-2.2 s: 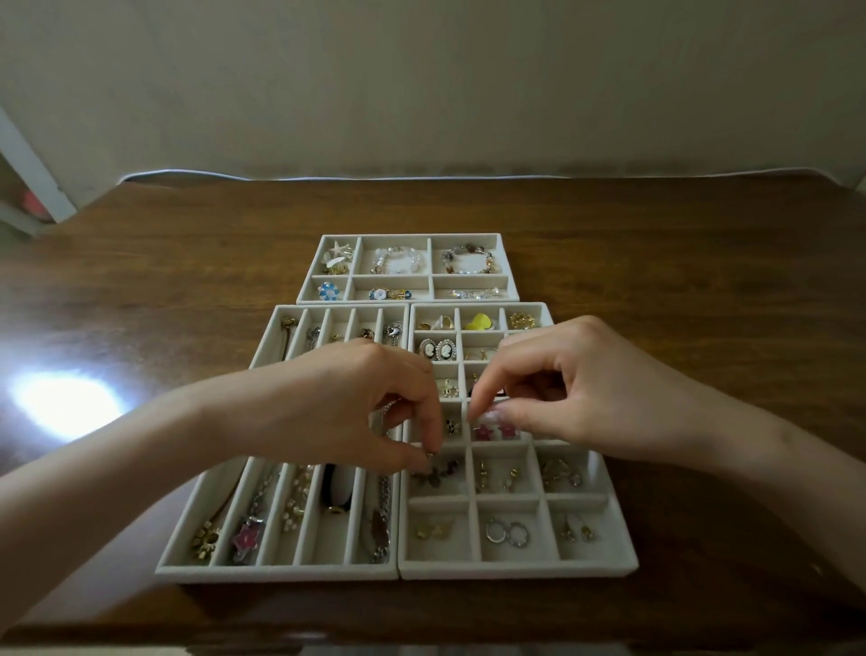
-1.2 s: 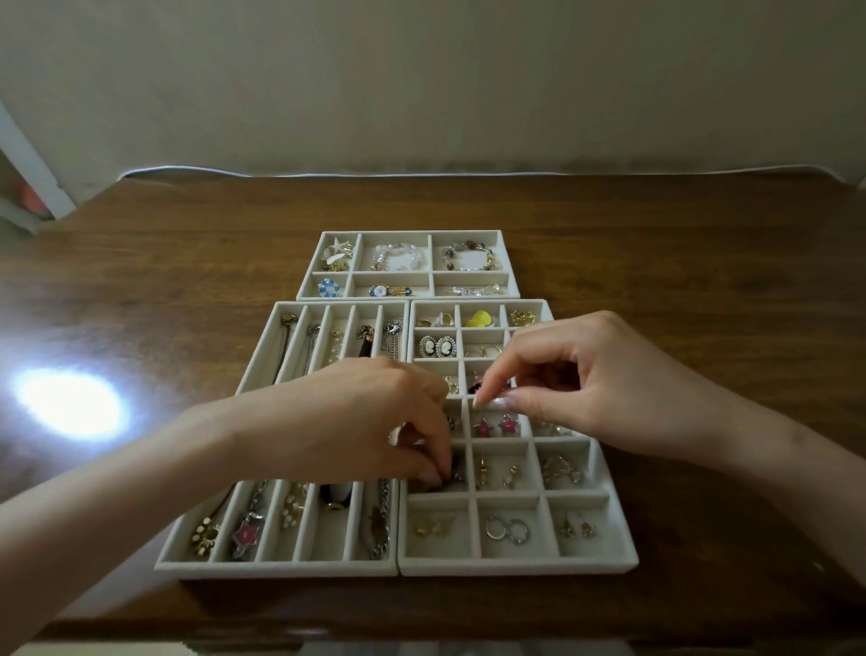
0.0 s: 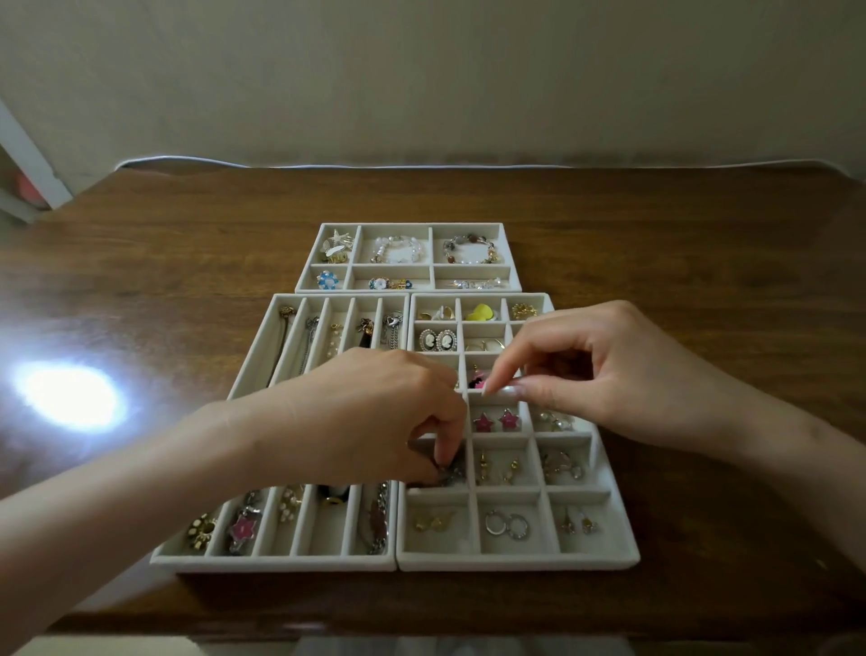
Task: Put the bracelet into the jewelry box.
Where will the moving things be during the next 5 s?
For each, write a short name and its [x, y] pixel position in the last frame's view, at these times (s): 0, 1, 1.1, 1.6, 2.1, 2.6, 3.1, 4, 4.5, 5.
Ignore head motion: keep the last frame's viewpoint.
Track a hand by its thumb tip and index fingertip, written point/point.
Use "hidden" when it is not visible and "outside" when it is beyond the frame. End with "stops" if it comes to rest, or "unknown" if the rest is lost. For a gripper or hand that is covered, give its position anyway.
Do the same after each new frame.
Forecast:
small gold stud earring: [438, 522] [438, 522] [438, 522] [438, 522] [438, 522] [435, 518] hidden hidden [457, 530] hidden
left hand: [456, 473]/[460, 460] [491, 430]/[521, 449] [477, 430]/[511, 456] [449, 446]/[500, 466] [415, 487]/[438, 504] [436, 517]/[444, 513] [430, 508]/[435, 518] [426, 544]/[435, 525] [443, 548]/[452, 528] [458, 532]/[458, 523]
right hand: [502, 394]/[483, 396] [583, 452]/[549, 469] [618, 465]/[562, 490] [602, 520]/[521, 539] [589, 506]/[515, 529] [576, 477]/[523, 515] [583, 484]/[528, 522] [579, 497]/[524, 530] [584, 491]/[528, 524] [586, 480]/[534, 508]

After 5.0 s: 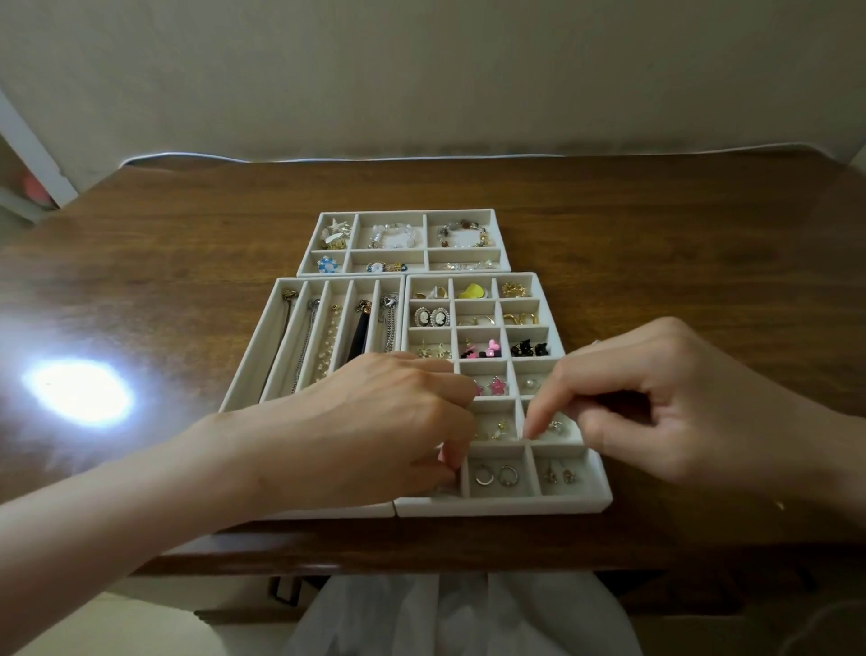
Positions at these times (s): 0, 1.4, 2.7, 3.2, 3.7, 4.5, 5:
left hand: [450, 484]/[449, 474] [438, 305]/[440, 301] [447, 253]/[443, 250] [426, 278]/[418, 269] [431, 272]/[426, 275] [422, 266]/[426, 268] [436, 264]/[432, 260]
right hand: [558, 421]/[513, 450] [543, 290]/[519, 296] [463, 272]/[467, 272] [450, 270]/[450, 272] [428, 271]/[437, 266] [434, 276]/[432, 280] [443, 275]/[443, 276]

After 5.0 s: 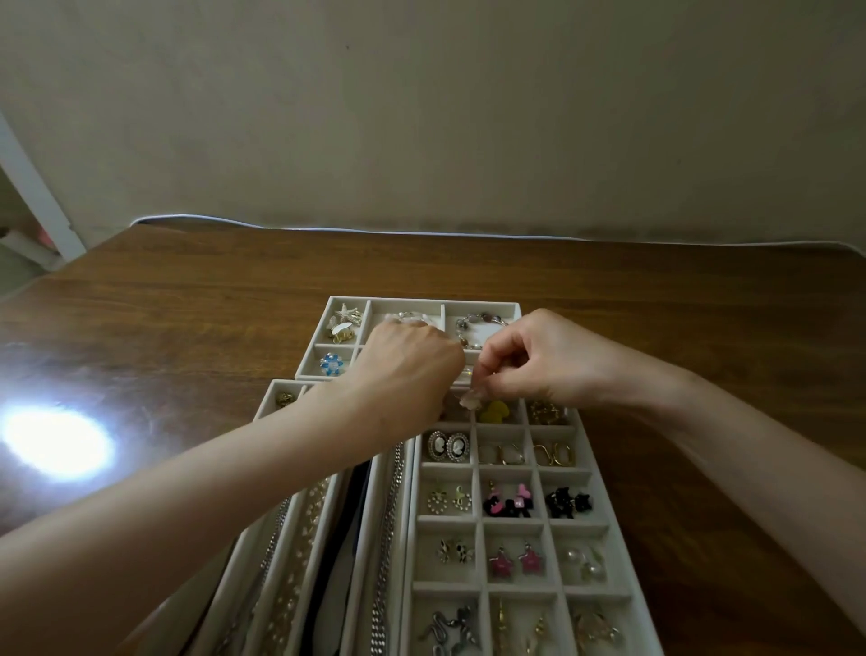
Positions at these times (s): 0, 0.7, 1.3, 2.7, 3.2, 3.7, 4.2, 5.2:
pale gold-edged earring: [471, 400] [455, 412] [455, 414] [461, 428] stops
pale gold-edged earring: [437, 408] [435, 412] [435, 412] [438, 430] stops
left hand: [456, 372]/[450, 365] [436, 360]/[444, 366] [446, 393]/[450, 391] [407, 341]/[410, 340] [320, 392]/[318, 382] [298, 383]/[311, 378] [346, 373]/[350, 368] [456, 368]/[454, 364]
right hand: [465, 394]/[466, 397] [448, 408]/[447, 406] [449, 397]/[427, 399] [497, 359]/[492, 362] [524, 392]/[519, 384] [527, 391]/[520, 383] [562, 388]/[556, 380] [671, 385]/[661, 377]

